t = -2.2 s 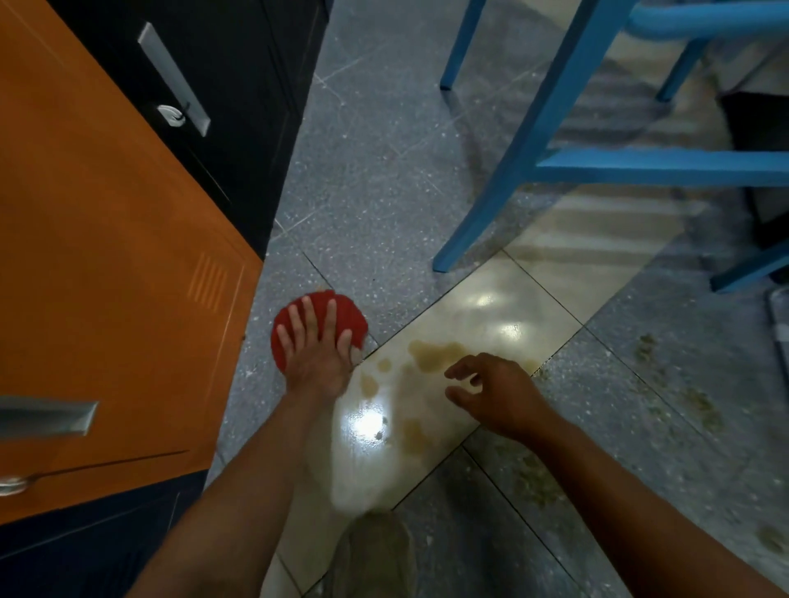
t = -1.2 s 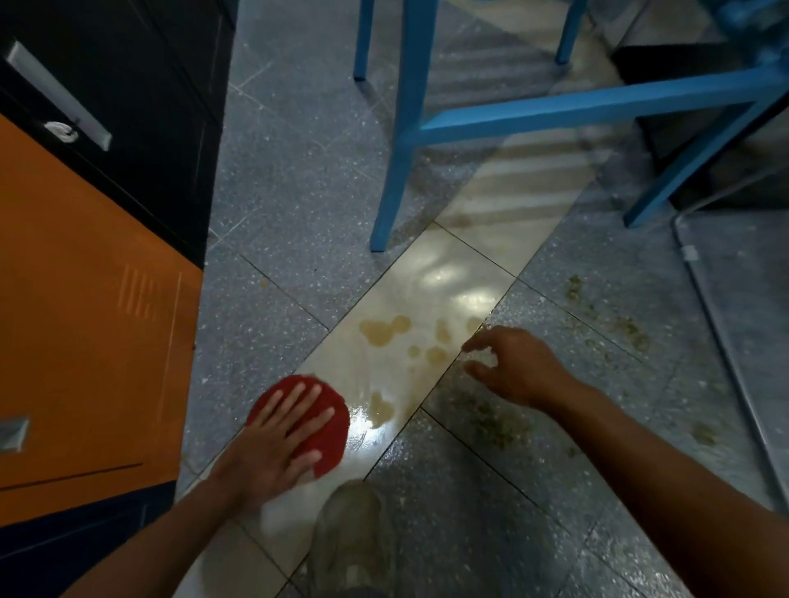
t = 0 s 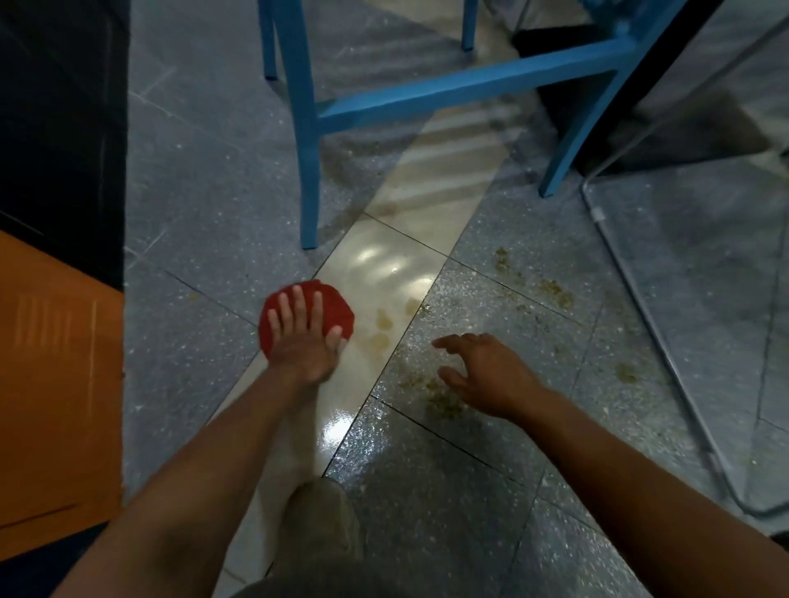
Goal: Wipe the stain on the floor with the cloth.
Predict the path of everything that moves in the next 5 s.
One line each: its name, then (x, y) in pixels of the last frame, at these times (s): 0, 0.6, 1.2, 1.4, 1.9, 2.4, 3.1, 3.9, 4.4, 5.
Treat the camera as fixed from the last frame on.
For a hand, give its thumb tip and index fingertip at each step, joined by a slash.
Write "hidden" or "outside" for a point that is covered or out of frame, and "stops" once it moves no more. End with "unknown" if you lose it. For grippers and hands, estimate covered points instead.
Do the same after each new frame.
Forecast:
red cloth: (306, 322) (393, 338) (420, 327) (435, 447) (464, 462) (504, 436) (517, 467) (390, 356) (482, 465) (514, 332)
left hand: (340, 327)/(316, 292) (419, 357)/(408, 316) (445, 344)/(436, 305) (435, 489)/(466, 451) (472, 508)/(497, 465) (524, 473)/(539, 428) (514, 506)/(548, 480) (408, 372)/(405, 338) (486, 449)/(484, 470) (513, 341)/(511, 328)
right hand: (440, 367)/(436, 338) (507, 384)/(507, 354) (518, 387)/(521, 354) (544, 370)/(544, 336) (562, 392)/(561, 358) (596, 409)/(582, 367) (588, 409)/(582, 372) (549, 395)/(543, 360) (499, 404)/(497, 393) (546, 328)/(539, 336)

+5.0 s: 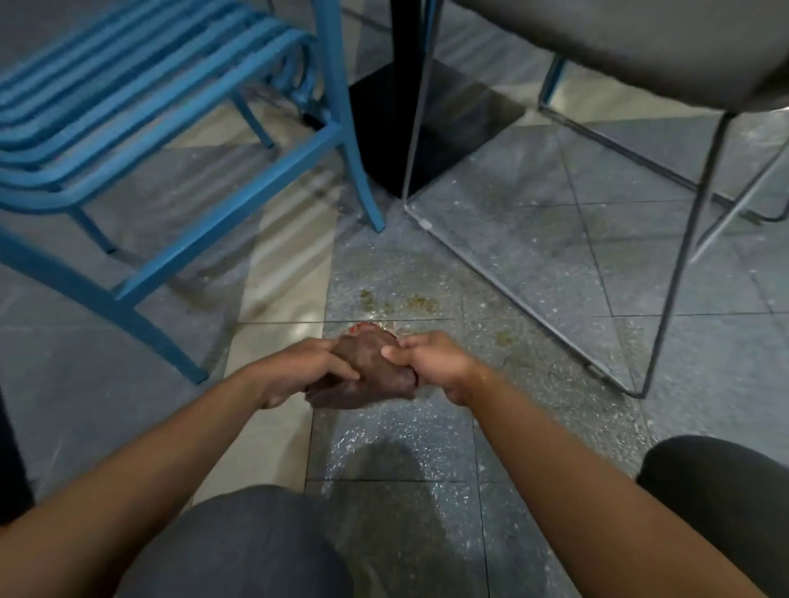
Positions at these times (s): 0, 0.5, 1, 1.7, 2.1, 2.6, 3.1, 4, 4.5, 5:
red cloth: (362, 369) (505, 320) (521, 366) (508, 340) (465, 344) (382, 336) (339, 322) (432, 342) (430, 284) (351, 368)
left hand: (360, 378)/(364, 364) (462, 331)/(471, 325) (534, 403)/(549, 372) (529, 362)/(534, 329) (490, 364)/(498, 328) (403, 340)/(386, 310) (361, 323)/(345, 297) (461, 357)/(457, 321) (458, 284)/(441, 257) (376, 388)/(379, 350)
right hand: (383, 353)/(385, 360) (513, 344)/(515, 342) (546, 393)/(545, 383) (531, 376)/(530, 361) (524, 372)/(526, 350) (518, 374)/(520, 357) (485, 358)/(489, 342) (490, 367)/(494, 350) (502, 366)/(507, 346) (476, 346)/(481, 329)

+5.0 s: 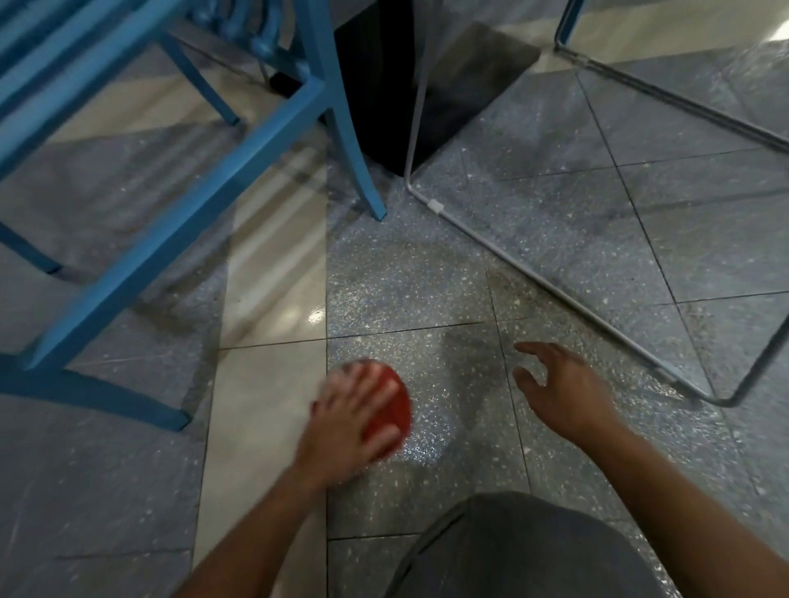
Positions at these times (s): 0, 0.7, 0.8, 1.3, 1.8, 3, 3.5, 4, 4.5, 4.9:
red cloth: (362, 408) (537, 451) (481, 464) (414, 268) (644, 444) (492, 319) (503, 369) (614, 554) (375, 446) hidden
left hand: (397, 430)/(393, 380) (537, 491)/(561, 458) (480, 504)/(516, 476) (452, 258)/(422, 233) (685, 476)/(675, 442) (527, 317)/(493, 285) (527, 394)/(533, 346) (606, 565)/(637, 533) (350, 418)/(357, 421) unknown
right hand: (518, 369)/(519, 344) (566, 382)/(565, 355) (557, 383)/(557, 356) (572, 399)/(572, 373) (664, 413)/(661, 385) (596, 380)/(592, 355) (719, 438)/(711, 419) (782, 494)/(767, 482) (701, 490)/(691, 496) unknown

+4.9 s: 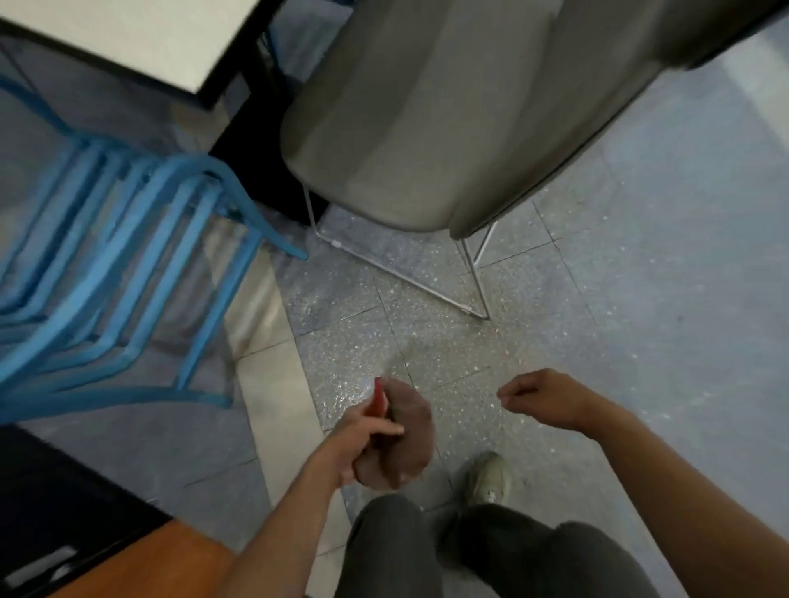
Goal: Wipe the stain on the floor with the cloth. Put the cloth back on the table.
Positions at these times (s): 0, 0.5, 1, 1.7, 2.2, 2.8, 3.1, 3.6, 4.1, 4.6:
red cloth: (396, 434) (542, 549) outside outside outside outside outside outside outside outside
left hand: (402, 438)/(404, 411) (546, 584)/(569, 524) outside outside outside outside outside outside outside outside
right hand: (503, 404)/(500, 400) (615, 533)/(606, 495) outside unknown

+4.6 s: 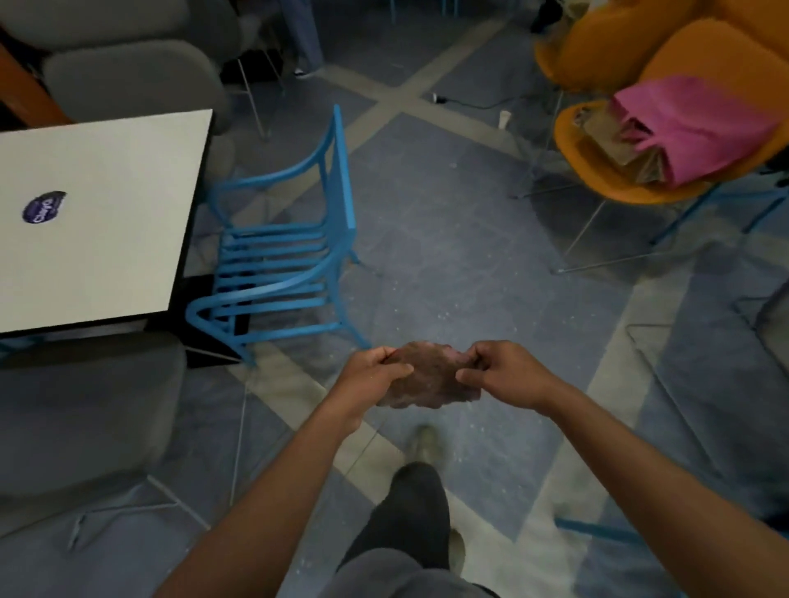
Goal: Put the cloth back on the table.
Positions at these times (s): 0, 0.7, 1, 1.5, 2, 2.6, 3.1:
red cloth: (428, 375) (410, 196) (388, 149) (341, 106) (249, 112) (200, 101) (131, 78)
left hand: (410, 367)/(411, 362) (399, 199)/(399, 196) (375, 153)/(374, 152) (330, 110)/(328, 110) (238, 117)/(238, 115) (190, 100)/(188, 101) (133, 86)/(127, 88)
right hand: (459, 375)/(465, 374) (431, 189)/(436, 187) (404, 137)/(409, 136) (347, 93)/(352, 90) (251, 100)/(253, 99) (192, 91)/(197, 91) (136, 68)/(137, 68)

